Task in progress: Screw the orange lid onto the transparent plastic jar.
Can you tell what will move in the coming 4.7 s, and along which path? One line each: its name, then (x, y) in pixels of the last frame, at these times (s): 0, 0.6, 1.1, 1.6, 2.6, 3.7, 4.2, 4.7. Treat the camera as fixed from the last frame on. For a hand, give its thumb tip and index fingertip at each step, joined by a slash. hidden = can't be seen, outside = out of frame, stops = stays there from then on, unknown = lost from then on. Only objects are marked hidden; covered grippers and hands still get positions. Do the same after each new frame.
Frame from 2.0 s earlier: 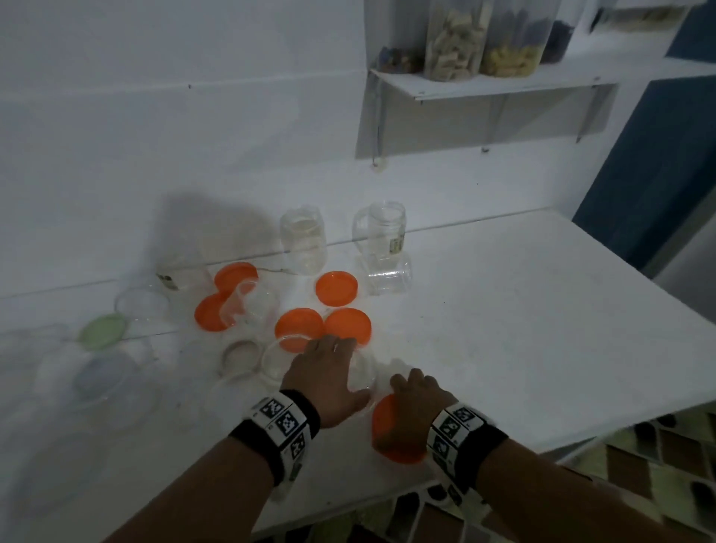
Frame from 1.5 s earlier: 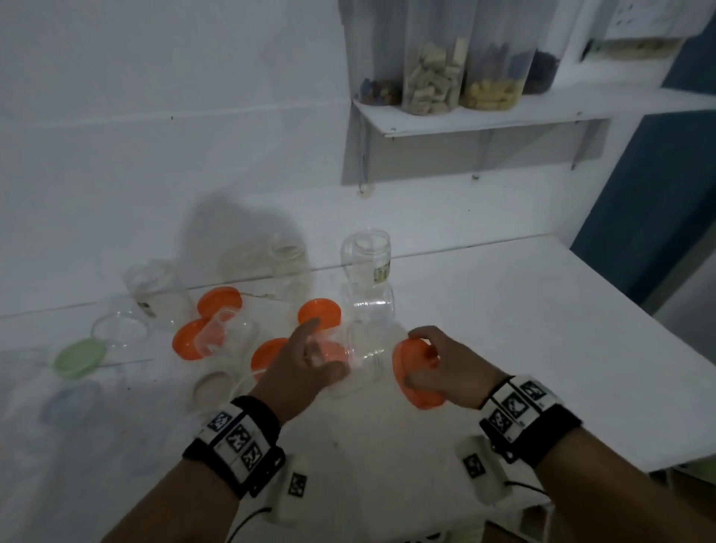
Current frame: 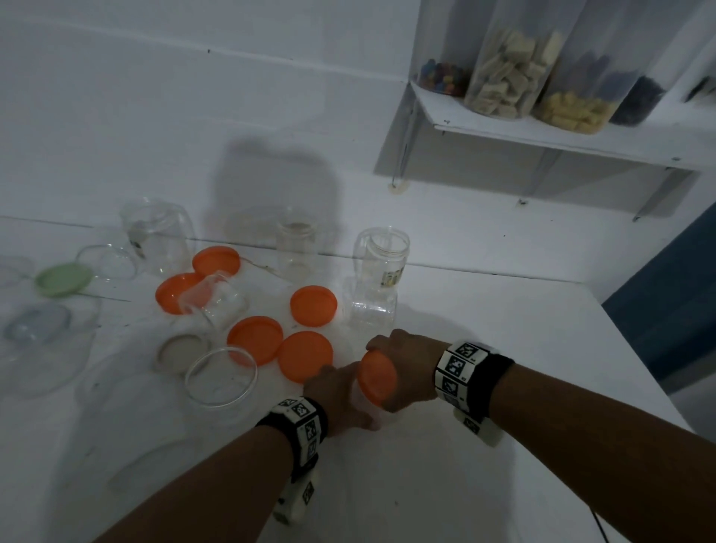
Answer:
orange lid: (378, 377) (379, 382) (381, 386) (381, 386) (383, 382) hidden (447, 366) (447, 366)
short clear plastic jar: (367, 401) (369, 403) (371, 406) (371, 405) (372, 403) hidden hidden (434, 394)
orange lid: (305, 356) (305, 356) (305, 356) (305, 356) (305, 356) (315, 346) (313, 319) (355, 380)
short clear plastic jar: (371, 307) (371, 307) (371, 307) (371, 307) (371, 307) (361, 331) (363, 351) (355, 410)
left hand: (380, 426)/(369, 371) (393, 430)/(372, 366) (393, 426)/(375, 372) (391, 426)/(373, 372) (392, 430)/(379, 376) (331, 374)/(304, 335) (334, 336)/(297, 299) (362, 416)/(350, 346)
right hand: (381, 411)/(369, 347) (398, 421)/(368, 351) (397, 425)/(366, 358) (392, 425)/(364, 360) (389, 422)/(381, 351) (362, 372)/(370, 300) (351, 392)/(390, 345) (323, 441)/(364, 384)

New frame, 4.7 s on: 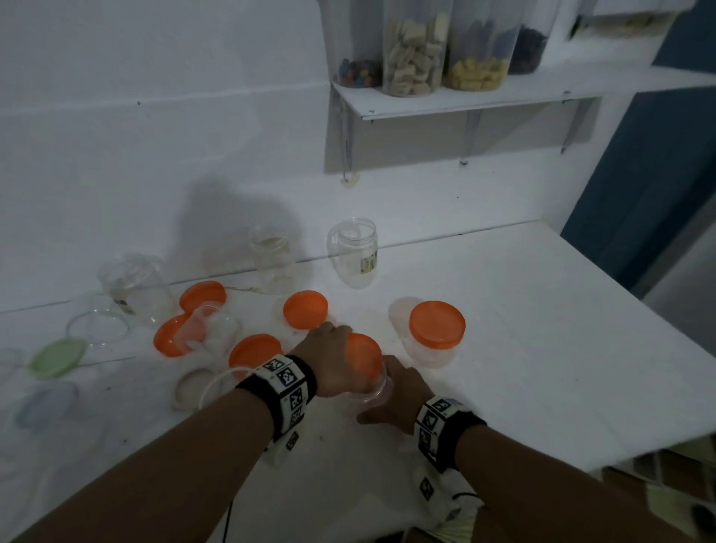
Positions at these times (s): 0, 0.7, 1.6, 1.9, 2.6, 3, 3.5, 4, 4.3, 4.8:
orange lid: (361, 358) (372, 370) (376, 369) (373, 374) (377, 342) (374, 331) stops
short clear plastic jar: (370, 386) (384, 395) (383, 395) (381, 399) (382, 374) (385, 369) hidden hidden hidden hidden
orange lid: (254, 352) (254, 352) (254, 352) (254, 352) (254, 352) (254, 352) (254, 352) (252, 355) (257, 355) (297, 363)
short clear plastic jar: (224, 387) (224, 387) (224, 387) (224, 387) (224, 387) (224, 387) (224, 387) (224, 387) (224, 387) (267, 392)
left hand: (376, 385)/(349, 332) (374, 406)/(353, 344) (390, 404)/(356, 357) (369, 407)/(367, 333) (365, 370)/(344, 324) (214, 373)/(203, 345) (203, 461)/(192, 385) (154, 431)/(129, 380) (207, 425)/(178, 360) (281, 422)/(245, 365)
right hand: (350, 420)/(372, 363) (353, 423)/(371, 358) (354, 422)/(371, 361) (354, 423)/(371, 359) (373, 386)/(397, 349) (379, 388)/(398, 373) (279, 373)/(257, 343) (257, 381)/(260, 344) (252, 389)/(274, 353) (301, 396)/(281, 323)

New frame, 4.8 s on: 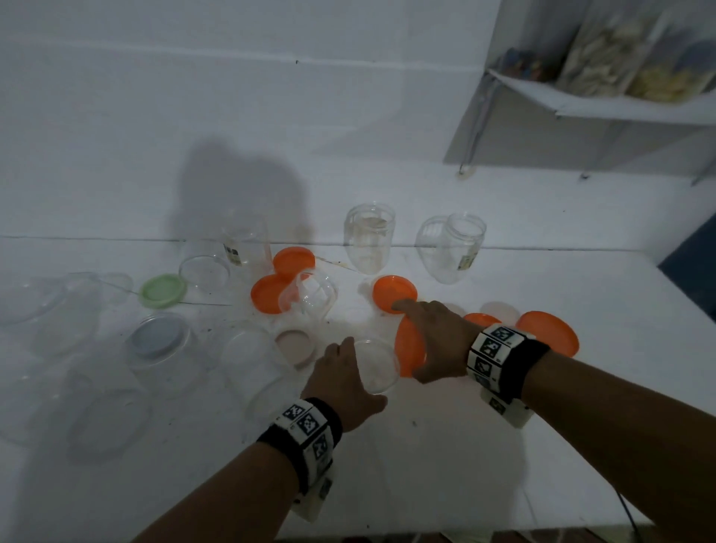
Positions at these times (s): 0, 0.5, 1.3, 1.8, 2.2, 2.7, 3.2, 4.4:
orange lid: (409, 346) (387, 366) (382, 370) (388, 369) (396, 368) (395, 364) (395, 357) (466, 323)
short clear plastic jar: (374, 367) (382, 391) (376, 391) (377, 391) (384, 392) (387, 389) (387, 382) (466, 347)
left hand: (388, 399)/(352, 336) (411, 407)/(373, 350) (408, 409)/(374, 353) (406, 409)/(375, 354) (401, 407)/(378, 360) (404, 405)/(385, 353) (409, 404)/(393, 350) (359, 290)/(333, 263)
right hand: (414, 379)/(397, 304) (399, 398)/(369, 337) (385, 405)/(368, 339) (381, 398)/(371, 333) (378, 392)/(398, 340) (388, 393)/(405, 341) (381, 379)/(412, 346) (405, 268)/(409, 260)

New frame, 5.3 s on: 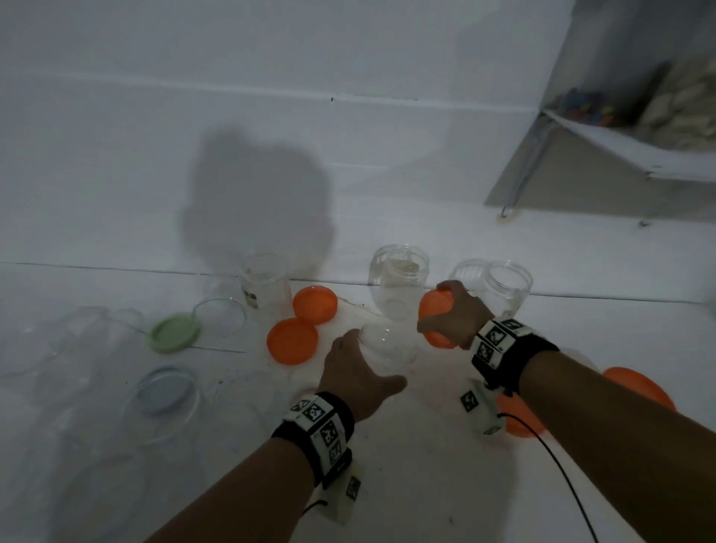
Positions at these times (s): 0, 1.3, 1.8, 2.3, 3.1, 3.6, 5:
orange lid: (437, 318) (402, 432) (403, 464) (401, 467) (404, 470) (405, 468) (416, 458)
short clear plastic jar: (387, 345) (408, 469) (390, 489) (389, 491) (392, 495) (395, 496) (398, 481)
left hand: (407, 380)/(361, 332) (431, 519)/(384, 430) (426, 518)/(383, 434) (429, 522)/(383, 436) (436, 530)/(386, 435) (438, 533)/(389, 437) (432, 525)/(400, 437)
right hand: (413, 327)/(438, 288) (389, 472)/(415, 406) (411, 517)/(377, 416) (417, 521)/(376, 428) (418, 526)/(381, 420) (423, 525)/(389, 432) (412, 514)/(406, 419)

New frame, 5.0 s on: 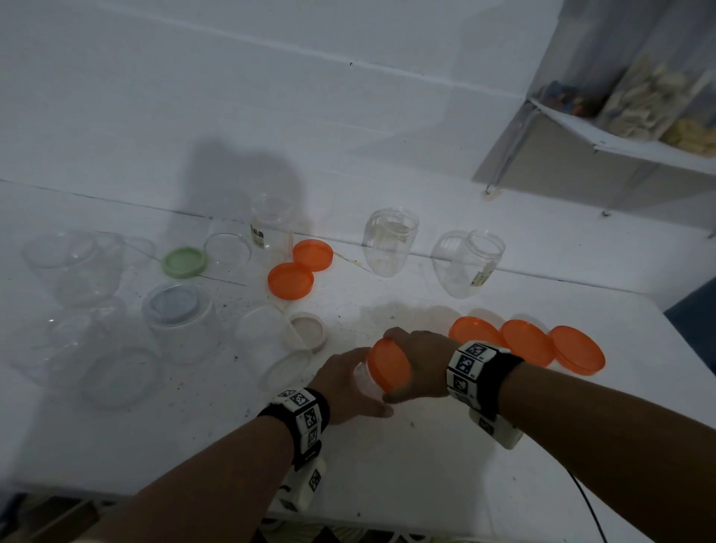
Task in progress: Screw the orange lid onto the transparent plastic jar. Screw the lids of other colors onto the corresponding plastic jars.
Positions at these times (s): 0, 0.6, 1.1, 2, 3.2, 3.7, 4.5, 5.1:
orange lid: (389, 365) (406, 361) (416, 362) (421, 364) hidden (392, 284) stops
short clear plastic jar: (373, 383) (382, 375) (382, 376) (380, 372) hidden hidden hidden (402, 364)
tall clear plastic jar: (272, 346) (272, 346) (272, 346) (272, 346) (272, 346) (266, 325) (232, 339) (244, 334)
clear plastic lid: hidden hidden hidden hidden hidden hidden (246, 308) (264, 281)
left hand: (396, 414)/(378, 357) (400, 402)/(376, 346) (402, 402)/(378, 348) (398, 401)/(380, 340) (271, 312)/(218, 319) (284, 352)/(261, 322) (244, 376)/(225, 317) (254, 366)/(236, 314)
right hand: (381, 401)/(384, 339) (380, 371)/(410, 348) (383, 357)/(417, 359) (386, 359)/(413, 359) (335, 301)/(335, 286) (306, 358)/(306, 311) (255, 329)/(241, 291) (261, 311)/(255, 257)

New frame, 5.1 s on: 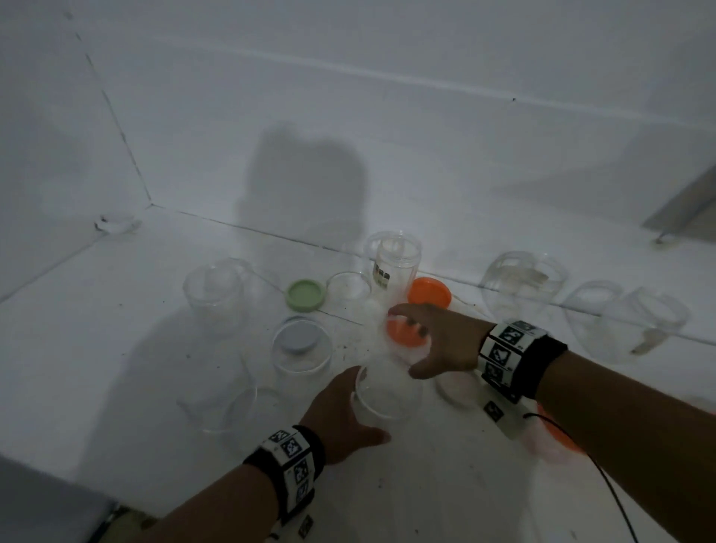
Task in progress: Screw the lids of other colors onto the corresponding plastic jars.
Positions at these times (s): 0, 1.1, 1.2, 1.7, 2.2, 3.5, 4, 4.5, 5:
tall clear plastic jar: (386, 397) (412, 400) (412, 398) (443, 384) (532, 330) hidden (567, 357) stops
clear plastic lid: (407, 339) (425, 378) (423, 377) (452, 360) (537, 309) hidden (582, 339) stops
beige lid: (459, 387) (459, 387) (459, 387) (459, 387) (459, 387) (436, 296) (458, 327) (468, 341) (467, 344)
clear jar with label: (646, 322) (646, 322) (646, 322) (646, 322) (646, 322) (551, 286) (454, 354) (455, 366) (454, 367)
left hand: (393, 434)/(366, 365) (427, 429)/(409, 365) (428, 430)/(410, 366) (430, 428)/(415, 364) (450, 405)/(439, 370) (456, 317)/(417, 271) (468, 357)/(450, 327) (475, 372)/(457, 331) (466, 375)/(454, 331)
right hand: (408, 375)/(394, 309) (428, 418)/(408, 342) (422, 417)/(412, 349) (432, 391)/(457, 341) (524, 331)/(560, 302) (523, 310)/(576, 245) (421, 375)/(466, 336) (424, 376)/(467, 345) (423, 377)/(466, 346)

